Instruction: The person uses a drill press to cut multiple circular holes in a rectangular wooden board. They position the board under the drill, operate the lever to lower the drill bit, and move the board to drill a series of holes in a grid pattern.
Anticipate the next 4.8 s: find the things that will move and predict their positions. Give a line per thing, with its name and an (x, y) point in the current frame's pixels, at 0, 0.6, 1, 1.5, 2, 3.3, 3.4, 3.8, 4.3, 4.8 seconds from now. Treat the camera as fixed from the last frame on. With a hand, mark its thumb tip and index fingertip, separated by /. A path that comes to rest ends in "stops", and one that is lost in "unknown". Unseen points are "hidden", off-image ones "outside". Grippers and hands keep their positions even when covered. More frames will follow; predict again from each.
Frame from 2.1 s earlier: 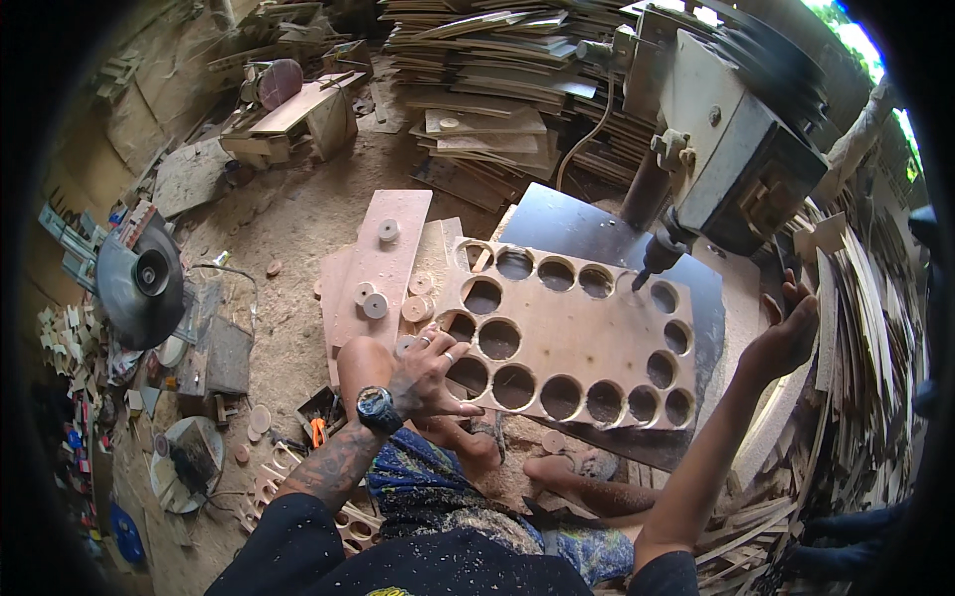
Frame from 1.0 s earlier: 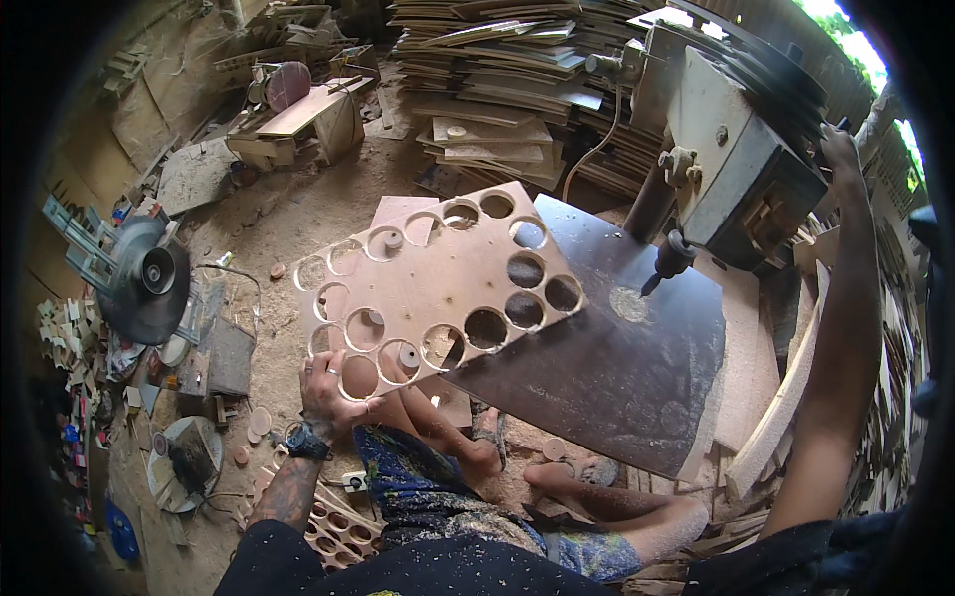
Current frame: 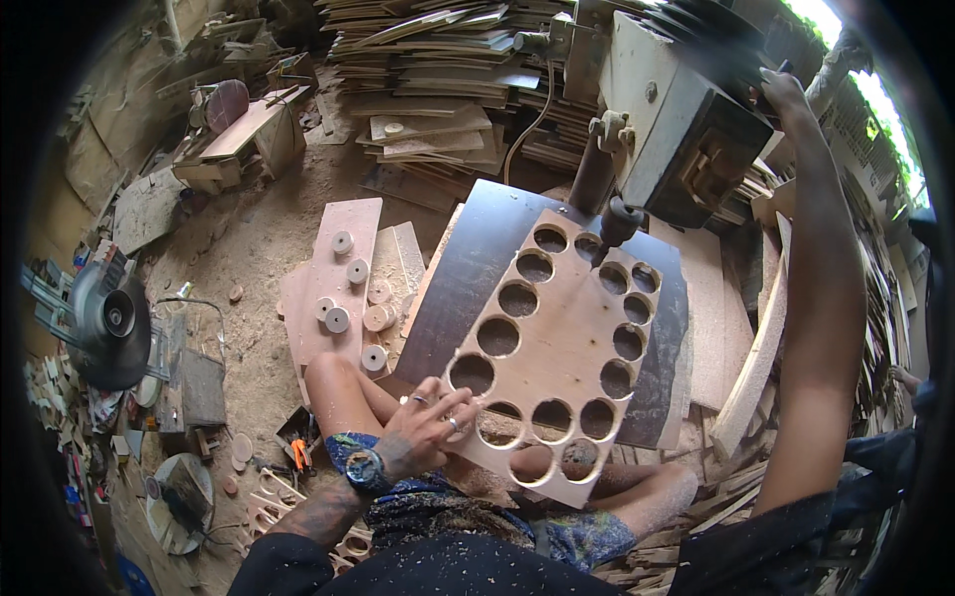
wooden board with circular holes: (564, 350) (582, 351) (585, 353) (585, 354) (582, 353) (577, 337) (584, 328) (622, 319) (503, 259) (514, 253)
drill press feed lever: (776, 80) (810, 116) (784, 234) (760, 241) (748, 240) (757, 217) (770, 171) (730, 90) (725, 78) (728, 73)
left hand: (450, 456)/(478, 404) (488, 447)/(516, 407) (495, 432)/(523, 409) (497, 443)/(532, 415) (490, 448)/(526, 410) (485, 438)/(512, 391) (494, 432)/(511, 387) (572, 386)/(602, 328) (735, 98)/(730, 95) (726, 91)/(722, 87)
right hand: (750, 66)/(748, 79) (786, 93)/(777, 101) (803, 207)/(789, 199) (793, 239)/(779, 226) (779, 255)/(765, 240) (768, 197)/(762, 182) (762, 146)/(760, 139) (736, 68)/(739, 79) (720, 75)/(734, 73) (725, 76)/(737, 74)

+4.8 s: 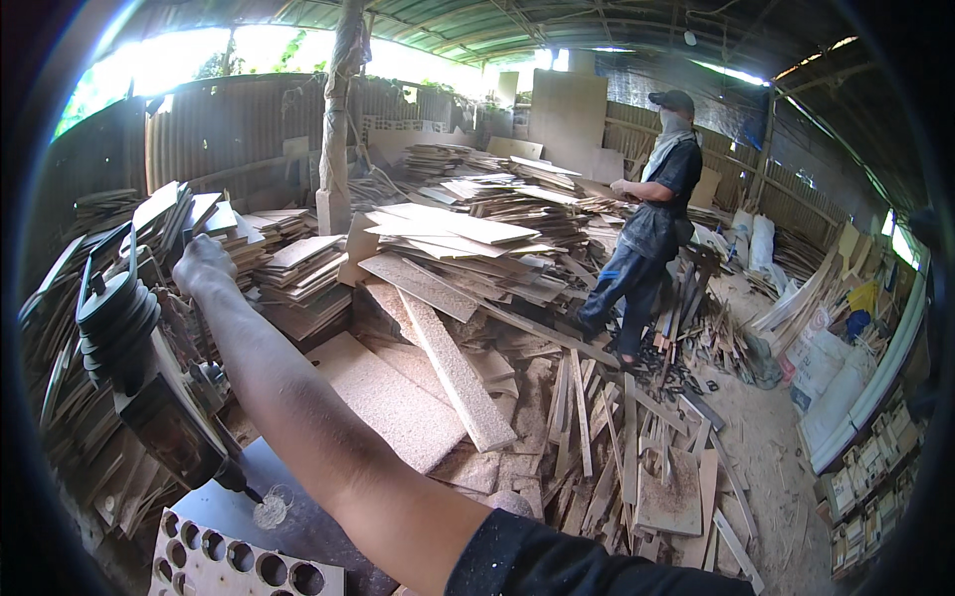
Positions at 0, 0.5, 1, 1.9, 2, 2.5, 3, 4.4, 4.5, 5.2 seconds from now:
wooden board with circular holes: (236, 574) (241, 572) (245, 566) (286, 555) (287, 555) (278, 543) (314, 560) (315, 575) stops
drill press feed lever: (191, 268) hidden hidden (190, 271) (191, 270) (189, 270) hidden (217, 262) (216, 263) (261, 370)
left hand: (209, 276)/(208, 272) (197, 280)/(203, 275) (206, 276)/(206, 271) (360, 553)/(338, 525) (387, 582)/(360, 556) outside/(395, 583) outside outside outside outside

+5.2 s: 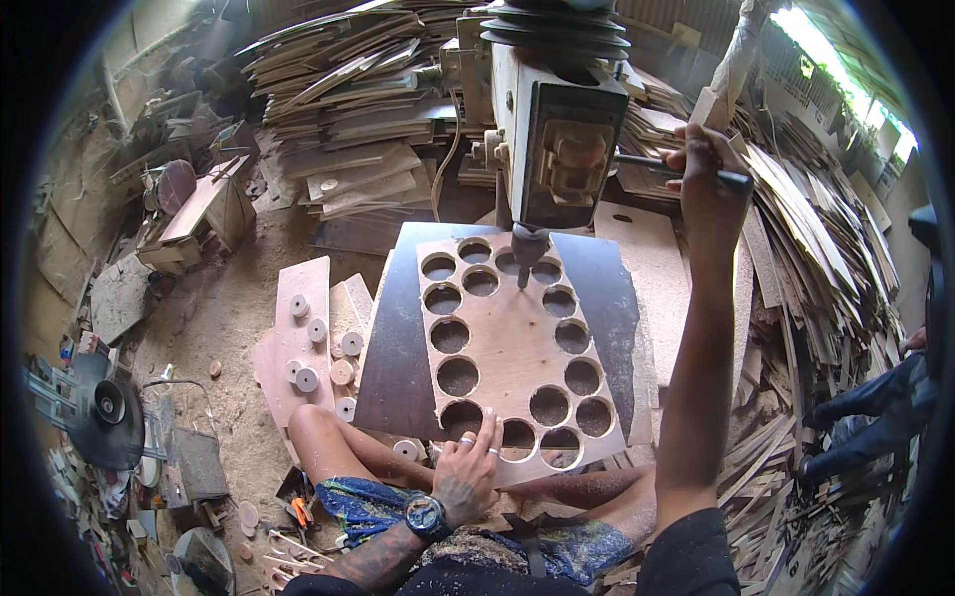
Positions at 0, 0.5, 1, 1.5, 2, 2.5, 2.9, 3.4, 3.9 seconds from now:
wooden board with circular holes: (512, 352) (511, 350) (512, 353) (510, 352) (511, 352) (511, 351) (511, 352) (511, 354) (371, 372)
drill press feed lever: (686, 170) (674, 207) (657, 215) (647, 221) (642, 222) (641, 220) (644, 220) (653, 57) hidden
left hand: (486, 487)/(494, 418) (485, 487)/(494, 418) (488, 488)/(495, 419) (488, 488)/(496, 420) (486, 487)/(495, 420) (485, 485)/(494, 420) (483, 484)/(493, 420) (500, 498)/(507, 452) (468, 477)/(442, 456)
right hand: (691, 125)/(675, 132) (693, 184)/(677, 180) (693, 217)/(675, 205) (688, 236)/(666, 223) (683, 247)/(664, 231) (682, 253)/(661, 237) (688, 240)/(667, 227) (643, 44)/(642, 59) unknown

